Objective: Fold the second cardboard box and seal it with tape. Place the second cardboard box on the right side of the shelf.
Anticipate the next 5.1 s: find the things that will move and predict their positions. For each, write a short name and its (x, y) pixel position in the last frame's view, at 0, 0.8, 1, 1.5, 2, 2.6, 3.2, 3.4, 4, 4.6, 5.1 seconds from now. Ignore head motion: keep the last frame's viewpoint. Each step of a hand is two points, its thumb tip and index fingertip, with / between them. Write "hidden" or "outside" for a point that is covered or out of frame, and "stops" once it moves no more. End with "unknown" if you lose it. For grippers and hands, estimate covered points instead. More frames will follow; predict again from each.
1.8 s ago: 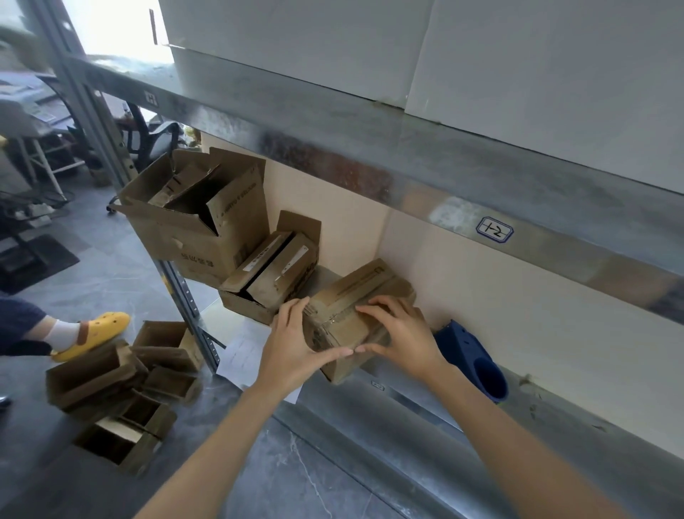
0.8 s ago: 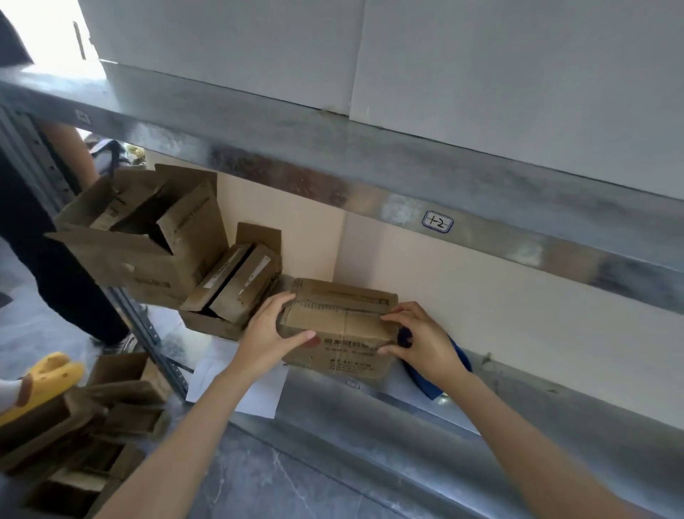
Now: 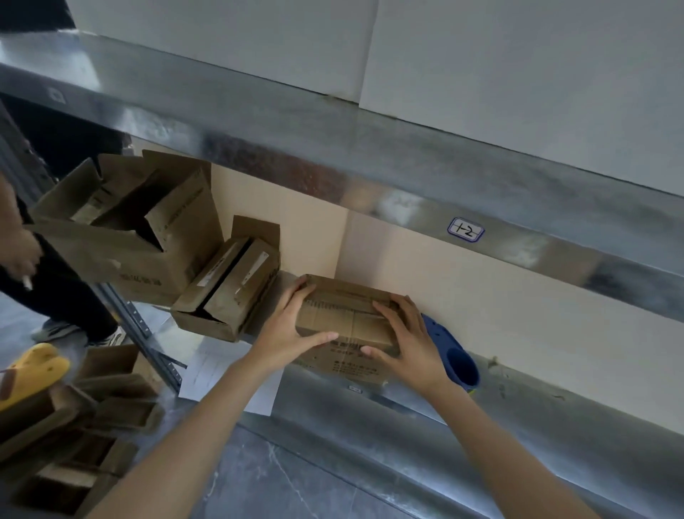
taped cardboard box with red logo: (346, 327) (345, 326) (345, 326) (348, 328) (348, 325) (348, 325) (595, 401) outside outside outside outside
left hand: (336, 332)/(316, 283) (300, 328)/(304, 287) (302, 328)/(304, 285) (324, 335)/(311, 273) (325, 337)/(312, 277) (311, 329)/(305, 283) (510, 372)/(517, 300) outside/(671, 366) outside outside outside
right hand: (364, 344)/(375, 302) (383, 352)/(386, 305) (386, 354)/(385, 306) (368, 355)/(384, 294) (368, 349)/(388, 298) (364, 343)/(395, 304) (611, 432)/outside outside outside outside outside

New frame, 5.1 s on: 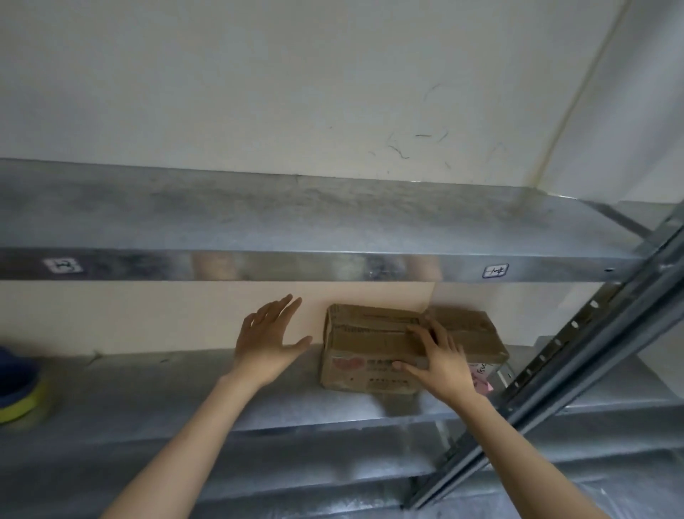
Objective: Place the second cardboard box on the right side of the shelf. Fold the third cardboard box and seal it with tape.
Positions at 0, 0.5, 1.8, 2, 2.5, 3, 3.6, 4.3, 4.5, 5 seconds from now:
left hand: (311, 332)/(298, 293) (212, 360)/(184, 316) outside outside outside outside outside outside outside outside
right hand: (394, 360)/(409, 327) (286, 325)/(298, 285) outside outside outside outside outside outside outside outside

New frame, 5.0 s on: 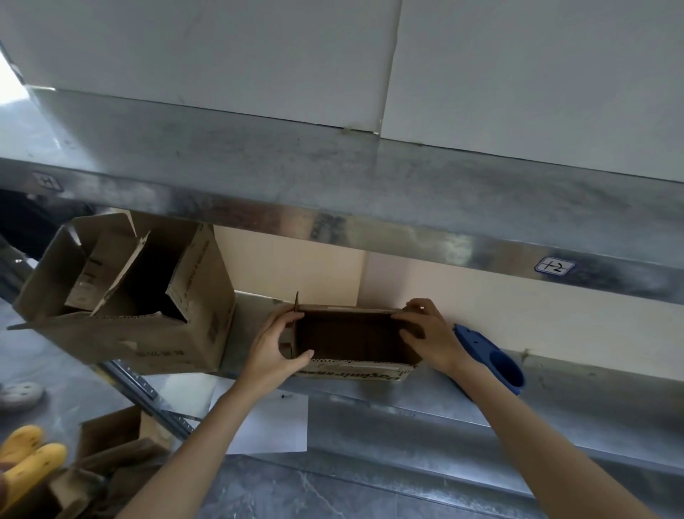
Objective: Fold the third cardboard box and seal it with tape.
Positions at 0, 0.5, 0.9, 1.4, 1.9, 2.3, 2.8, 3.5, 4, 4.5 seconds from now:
small cardboard box with white labels: (352, 344) (354, 336) (351, 343) (352, 342) (363, 348) (380, 352) (390, 355) (392, 354) (388, 355) (379, 361)
blue tape dispenser: (491, 361) (491, 361) (491, 361) (491, 361) (491, 361) (491, 361) (471, 363) (475, 364) (440, 320) (380, 337)
left hand: (313, 351)/(305, 315) (317, 363)/(314, 322) (326, 354)/(319, 322) (318, 346)/(313, 308) (334, 355)/(331, 327) (356, 359)/(351, 332) (358, 360)/(354, 333) (356, 360)/(352, 328) (354, 357)/(346, 330) (347, 358)/(338, 327)
right hand: (401, 332)/(391, 318) (392, 314)/(391, 295) (382, 326)/(378, 318) (385, 346)/(390, 305) (384, 348)/(393, 334) (401, 352)/(402, 334) (465, 361)/(481, 328) (466, 373)/(473, 324) (433, 320)/(433, 281) (373, 343)/(359, 307)

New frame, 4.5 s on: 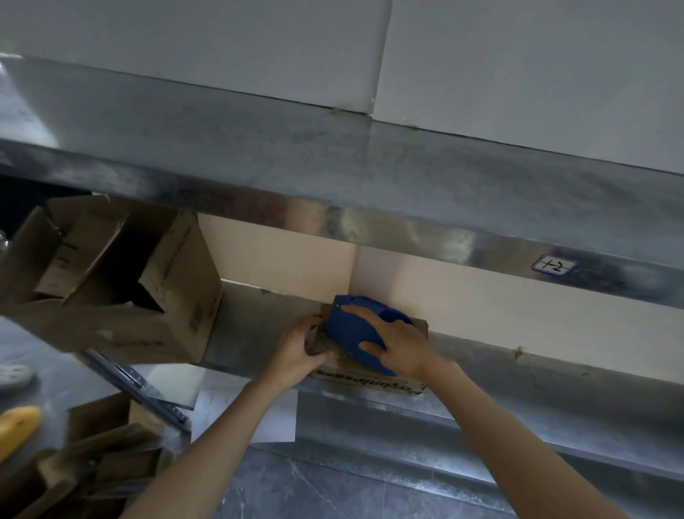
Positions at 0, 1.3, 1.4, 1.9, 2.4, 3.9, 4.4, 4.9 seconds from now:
small cardboard box with white labels: (366, 357) (366, 380) (366, 380) (366, 380) (366, 380) (361, 355) (366, 354) (371, 353)
blue tape dispenser: (368, 333) (364, 347) (365, 348) (357, 357) (356, 347) (410, 345) (420, 347) (425, 344)
left hand: (334, 352)/(326, 320) (321, 315)/(332, 297) (320, 318)/(332, 302) (310, 320)/(326, 308) (308, 312)/(322, 300) (339, 349)/(327, 296) (334, 348)/(328, 301) (320, 319)/(320, 295)
right hand: (361, 338)/(347, 301) (361, 350)/(345, 309) (362, 351)/(343, 311) (352, 369)/(335, 319) (347, 355)/(330, 305) (401, 358)/(388, 309) (407, 351)/(393, 310) (411, 348)/(394, 306)

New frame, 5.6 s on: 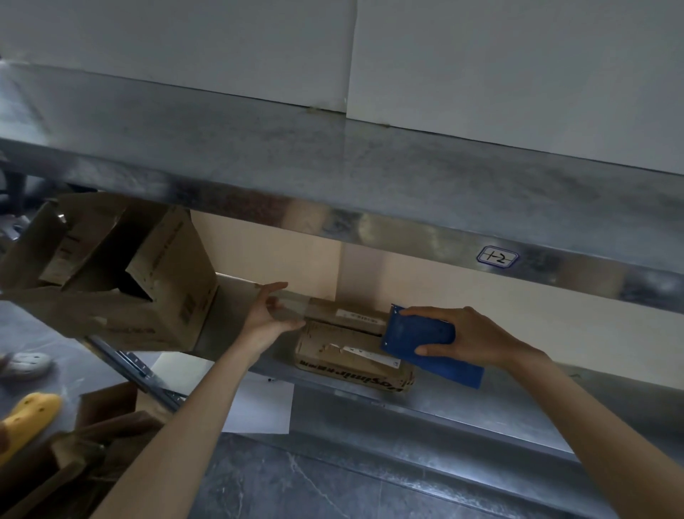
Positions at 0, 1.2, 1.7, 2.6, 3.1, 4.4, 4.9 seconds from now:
blue tape dispenser: (431, 345) (443, 355) (443, 355) (444, 358) (443, 357) (459, 352) (491, 361)
left hand: (304, 324)/(291, 288) (313, 335)/(304, 296) (294, 322)/(293, 302) (297, 330)/(294, 319) (299, 318)/(295, 308) (368, 381)/(357, 317) (368, 382)/(357, 317)
right hand: (415, 349)/(402, 309) (428, 354)/(415, 325) (425, 353)/(413, 325) (425, 356)/(413, 325) (426, 355)/(413, 325) (443, 353)/(423, 321) (472, 364)/(450, 329)

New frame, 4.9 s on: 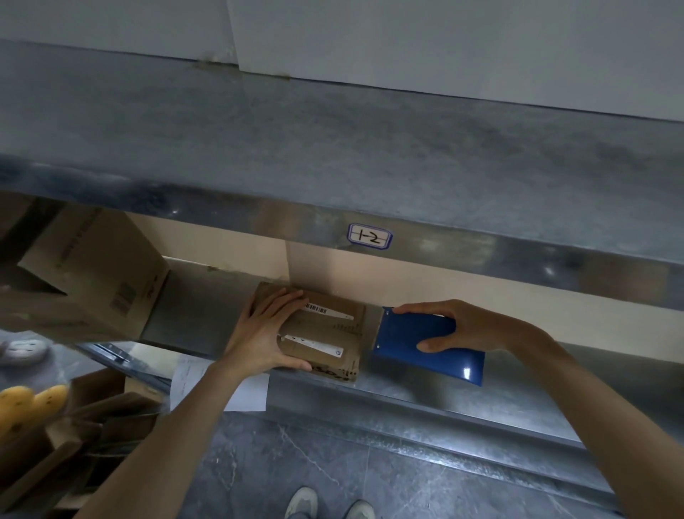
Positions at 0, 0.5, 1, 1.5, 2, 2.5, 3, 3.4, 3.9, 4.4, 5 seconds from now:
small cardboard box with white labels: (308, 333) (308, 331) (307, 330) (302, 336) (296, 331) (297, 332) (291, 328) stops
blue tape dispenser: (429, 345) (423, 351) (403, 343) (397, 353) (403, 336) stops
left hand: (311, 366)/(305, 299) (311, 367)/(307, 298) (312, 366)/(307, 299) (306, 371)/(304, 302) (300, 362)/(299, 300) (283, 356)/(281, 289) (284, 352)/(281, 294) (281, 353)/(288, 303) (284, 353)/(268, 285) (282, 351)/(281, 293) (284, 354)/(281, 297)
right hand: (414, 346)/(394, 310) (405, 352)/(388, 319) (382, 346)/(366, 316) (383, 344)/(380, 305) (392, 342)/(395, 297) (331, 321)/(338, 291) (300, 341)/(307, 306) (302, 343)/(297, 313) (322, 320)/(329, 295) (304, 332)/(306, 303) (319, 316)/(321, 294)

